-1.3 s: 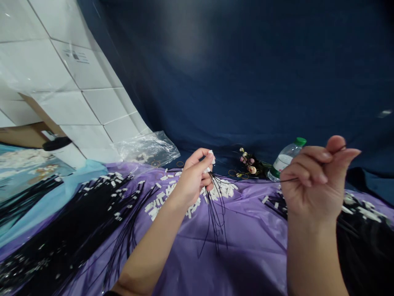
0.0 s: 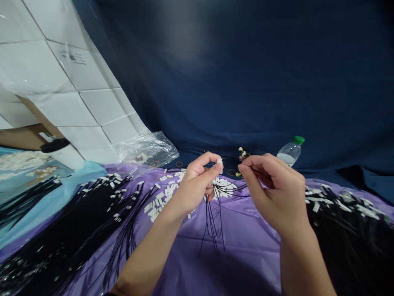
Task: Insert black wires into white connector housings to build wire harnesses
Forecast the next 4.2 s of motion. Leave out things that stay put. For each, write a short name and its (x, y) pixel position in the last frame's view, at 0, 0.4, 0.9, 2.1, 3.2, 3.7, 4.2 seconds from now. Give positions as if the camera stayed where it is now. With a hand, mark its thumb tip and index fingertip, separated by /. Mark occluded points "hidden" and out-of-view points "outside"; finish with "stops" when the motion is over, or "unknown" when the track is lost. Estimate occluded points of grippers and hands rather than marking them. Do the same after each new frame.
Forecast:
black wire bundle with white connectors: (215, 183) (217, 187) (217, 188) (204, 175) (205, 173) (213, 180) (213, 182)
left hand: (223, 163)/(222, 165) (229, 169)/(226, 171) (229, 170)/(225, 174) (201, 151)/(201, 156) (206, 148)/(204, 155) (222, 162)/(219, 165) (223, 163)/(219, 167)
right hand: (244, 167)/(243, 170) (244, 170)/(239, 171) (241, 173)/(238, 174) (217, 176)/(217, 177) (267, 191)/(252, 194) (235, 171)/(230, 170) (237, 173)/(231, 173)

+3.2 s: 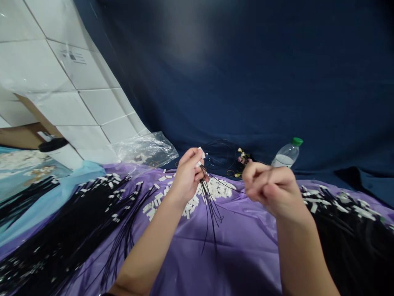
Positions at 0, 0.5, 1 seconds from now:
black wire bundle with white connectors: (204, 173) (212, 181) (212, 182)
left hand: (206, 149)/(203, 156) (221, 163)/(218, 165) (223, 164)/(219, 168)
right hand: (266, 191)/(251, 194) (235, 172)/(230, 170) (236, 174)/(231, 173)

